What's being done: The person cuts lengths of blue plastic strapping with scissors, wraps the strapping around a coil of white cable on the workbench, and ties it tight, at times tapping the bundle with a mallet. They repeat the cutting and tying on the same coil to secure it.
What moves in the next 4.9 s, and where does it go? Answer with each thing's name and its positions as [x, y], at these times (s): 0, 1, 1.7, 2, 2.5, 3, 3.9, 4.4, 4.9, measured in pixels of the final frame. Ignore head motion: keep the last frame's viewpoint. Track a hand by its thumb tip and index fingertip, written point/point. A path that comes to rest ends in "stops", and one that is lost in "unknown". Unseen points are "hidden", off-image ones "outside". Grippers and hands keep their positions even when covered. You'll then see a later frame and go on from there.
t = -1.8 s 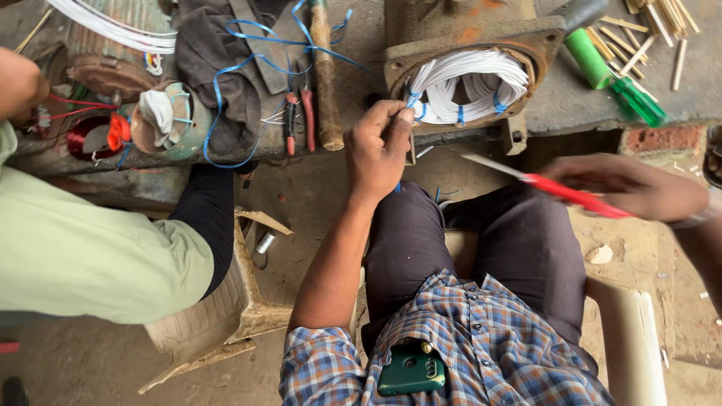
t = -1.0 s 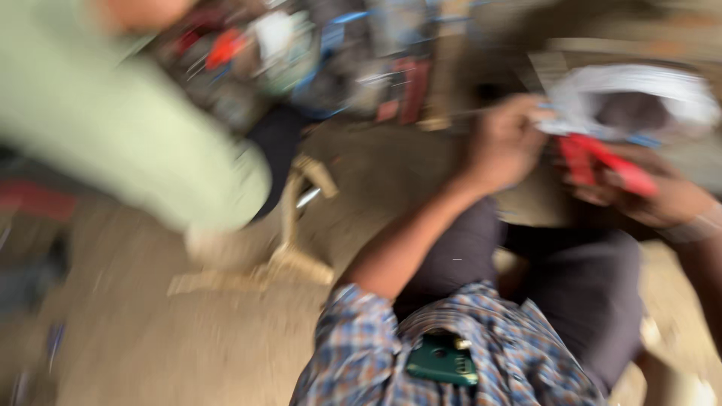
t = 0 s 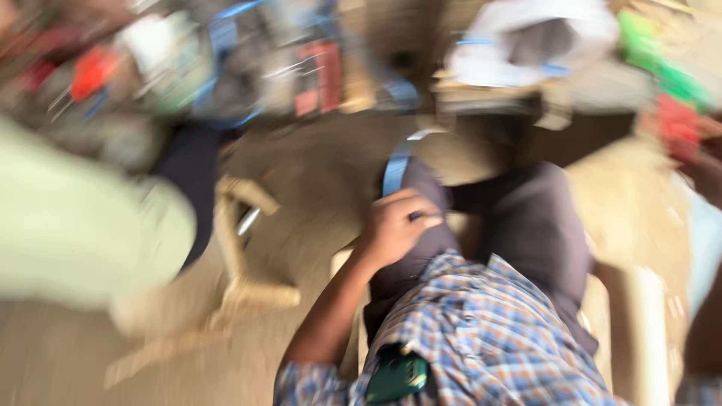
red-handled scissors: [675, 122] [609, 86] stops
long blue plastic strapping: [395, 171] [445, 163] [436, 146] [414, 148] [408, 143] [409, 141] [427, 107] [409, 88] [386, 63]
left hand: [436, 222]/[432, 216] [471, 205]/[468, 190] [474, 184]/[478, 170] [450, 209]/[453, 201] [448, 207]/[450, 199] [451, 208]/[453, 201] [440, 178]/[445, 169] unknown
right hand: [659, 153]/[677, 135] [507, 214]/[496, 216] [530, 110]/[521, 108] [498, 31]/[494, 41] [497, 21]/[490, 35] [500, 13]/[491, 32] [495, 32]/[487, 54] unknown

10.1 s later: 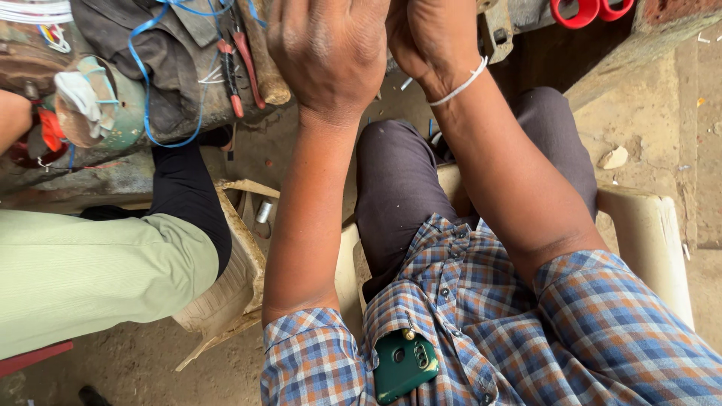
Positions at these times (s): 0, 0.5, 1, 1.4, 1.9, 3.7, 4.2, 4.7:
long blue plastic strapping: hidden hidden outside [344, 62] [311, 43] hidden hidden [174, 150]

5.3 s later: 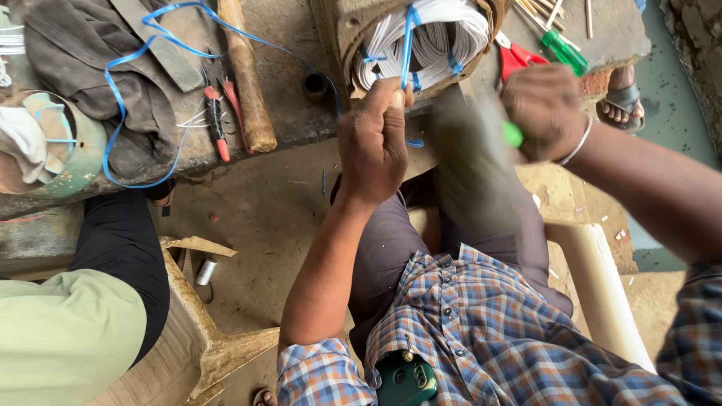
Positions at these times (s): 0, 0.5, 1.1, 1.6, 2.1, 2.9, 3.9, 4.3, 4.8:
green-handled mallet: [494, 141] [468, 90] [468, 147] [455, 133] [489, 107] hidden [611, 35] stops
long blue plastic strapping: [405, 62] [411, 71] [404, 87] [404, 102] [407, 86] [415, 65] [430, 147] [444, 65] [437, 145]
left hand: [399, 92]/[408, 89] [403, 102]/[413, 98] [399, 110]/[400, 97] [397, 118]/[400, 90] [393, 119]/[401, 100] [412, 107]/[406, 72] [418, 66]/[433, 52] [445, 131]/[443, 123] [431, 38]/[421, 33]
right hand: [477, 137]/[491, 111] [464, 109]/[469, 83] [491, 159]/[506, 128] [493, 169]/[504, 132] [504, 141]/[510, 92] unknown

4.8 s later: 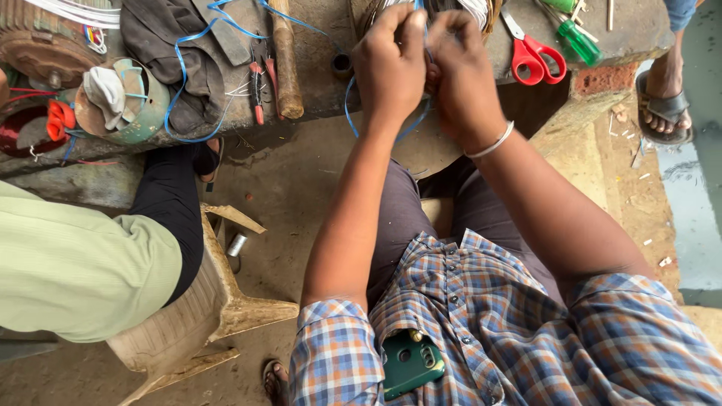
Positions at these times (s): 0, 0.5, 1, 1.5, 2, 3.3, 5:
long blue plastic strapping: [424, 111] [439, 118] [430, 113] [428, 84] outside [411, 108] [403, 87]
left hand: [418, 10]/[414, 7] [416, 26]/[424, 2] [423, 13]/outside [411, 17]/[404, 6] [435, 64]/[433, 55] outside unknown
right hand: [435, 33]/[433, 32] [438, 33]/[438, 34] [433, 20]/[440, 23] [441, 41]/[451, 33] [438, 8]/outside [435, 16]/[444, 8] [403, 120]/[407, 88]

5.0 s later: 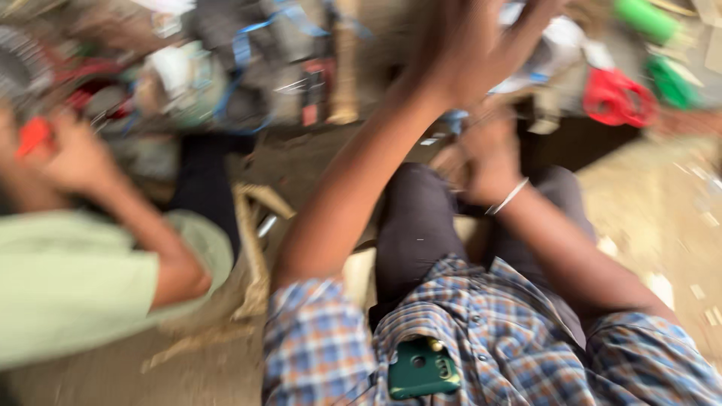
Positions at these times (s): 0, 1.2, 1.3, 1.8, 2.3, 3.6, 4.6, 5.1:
red-handled scissors: [611, 90] [664, 133] [714, 148] [492, 138] [475, 83] [600, 71] stops
long blue plastic strapping: [456, 120] [467, 187] [452, 198] [458, 188] [463, 182] [490, 175] [520, 188] [520, 215]
right hand: [449, 153]/[460, 122] [677, 152]/[673, 135] [713, 168]/[695, 136] [527, 165]/[468, 154] [504, 120]/[449, 105] [493, 232]/[493, 222] [531, 222]/[533, 220] [556, 204]/[549, 208]

